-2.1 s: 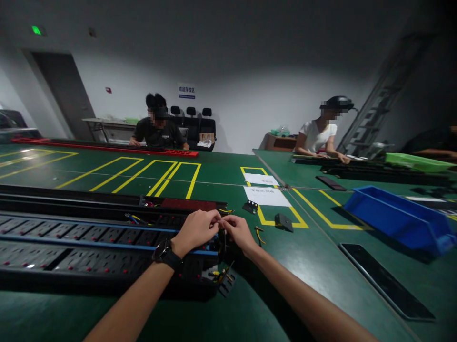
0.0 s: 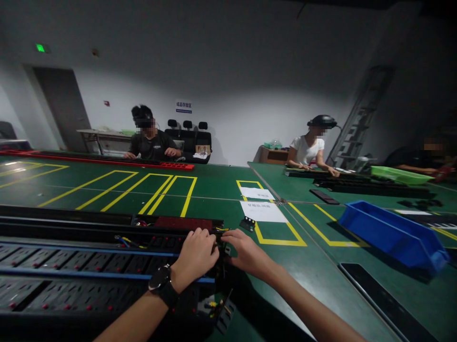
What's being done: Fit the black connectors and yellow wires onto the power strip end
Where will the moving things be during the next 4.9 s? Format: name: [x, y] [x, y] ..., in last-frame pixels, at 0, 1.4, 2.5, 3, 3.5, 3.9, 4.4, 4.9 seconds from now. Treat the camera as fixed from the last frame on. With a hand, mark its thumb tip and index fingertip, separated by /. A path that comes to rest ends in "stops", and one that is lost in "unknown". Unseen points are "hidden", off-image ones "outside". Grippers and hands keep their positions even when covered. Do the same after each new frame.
black connector block: [226, 250] [221, 241] [220, 252] stops
short yellow wire: hidden hidden [260, 254] [250, 240] [238, 233] [232, 230] [228, 228] [224, 231]
right hand: [230, 256]/[219, 242] [227, 240]/[221, 239] [258, 247]/[263, 250] [248, 247]/[246, 249] [237, 237]/[236, 239] [234, 232]/[233, 233] [231, 230]/[230, 230] [251, 217]/[249, 216]

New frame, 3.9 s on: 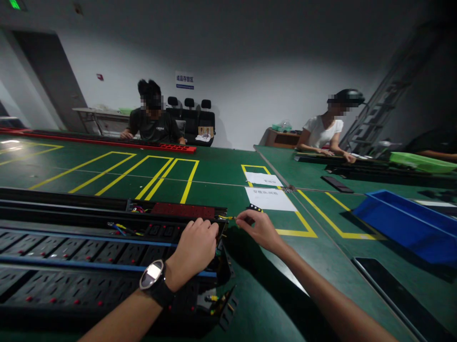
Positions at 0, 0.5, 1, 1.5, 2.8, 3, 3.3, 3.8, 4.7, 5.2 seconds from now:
black connector block: [253, 209] [253, 209] [254, 210] [256, 207] [239, 221] [237, 221] [237, 222] [238, 223] [233, 221] [233, 221]
left hand: [212, 236]/[213, 237] [212, 236]/[213, 238] [211, 236]/[213, 238] [211, 236]/[213, 239] [213, 237]/[214, 238] [213, 236]/[214, 238] [213, 236]/[214, 238] [210, 236]/[213, 235] [212, 235]/[213, 237] [204, 226]/[210, 227]
right hand: [238, 221]/[236, 222] [233, 218]/[232, 218] [257, 205]/[254, 204] [258, 211]/[259, 209] [233, 222]/[232, 218] [235, 222]/[233, 220] [235, 222]/[233, 221] [236, 224]/[235, 219] [224, 241]/[224, 239] [238, 245]/[235, 237]

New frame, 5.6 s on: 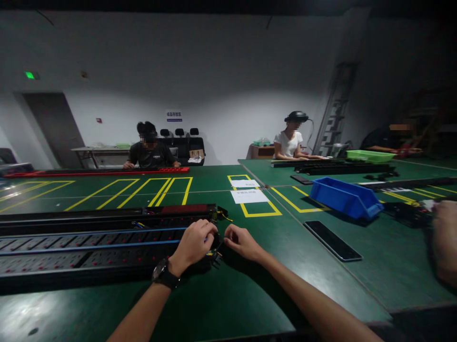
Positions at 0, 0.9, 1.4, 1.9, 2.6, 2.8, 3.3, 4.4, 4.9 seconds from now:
left hand: [211, 232]/[216, 234] [216, 235]/[211, 242] stops
right hand: [225, 240]/[226, 239] [230, 248]/[228, 248] stops

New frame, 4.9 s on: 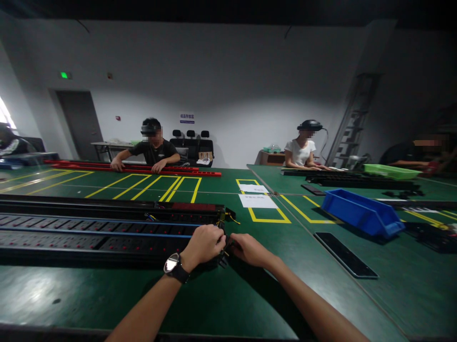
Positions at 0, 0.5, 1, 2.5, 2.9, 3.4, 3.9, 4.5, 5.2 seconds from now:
black connector block: [224, 258] [224, 258] [224, 258] [224, 258] [224, 258] [224, 258] [224, 258] [231, 249] [233, 254]

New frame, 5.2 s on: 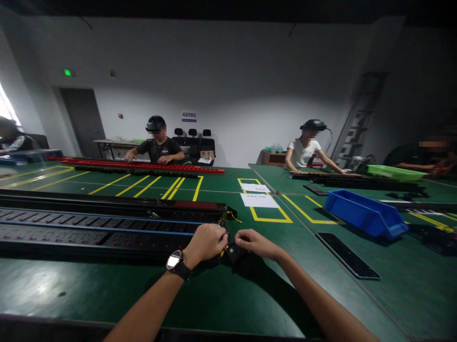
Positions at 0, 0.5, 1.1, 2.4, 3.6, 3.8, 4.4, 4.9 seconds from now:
black connector block: [235, 252] [257, 238] stops
right hand: [233, 242]/[237, 247] [255, 226]/[258, 234] [257, 228]/[259, 235] [255, 231]/[258, 238] stops

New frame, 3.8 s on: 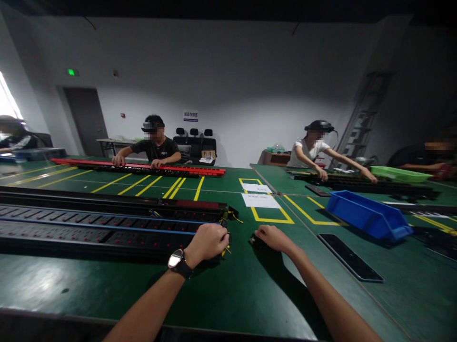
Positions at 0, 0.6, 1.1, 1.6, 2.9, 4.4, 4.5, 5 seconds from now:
black connector block: hidden hidden hidden hidden [233, 241] [247, 227] [255, 223] [270, 225]
left hand: [227, 236]/[221, 242] [227, 236]/[221, 242] [227, 236]/[221, 242] [228, 236]/[221, 242] [216, 227]/[217, 229] [220, 230]/[223, 231] stops
right hand: [256, 231]/[259, 239] [256, 232]/[259, 238] [256, 232]/[259, 239] [255, 231]/[258, 237] [239, 237]/[233, 230] [252, 222]/[248, 218] [258, 219]/[255, 216] [272, 218]/[272, 219]

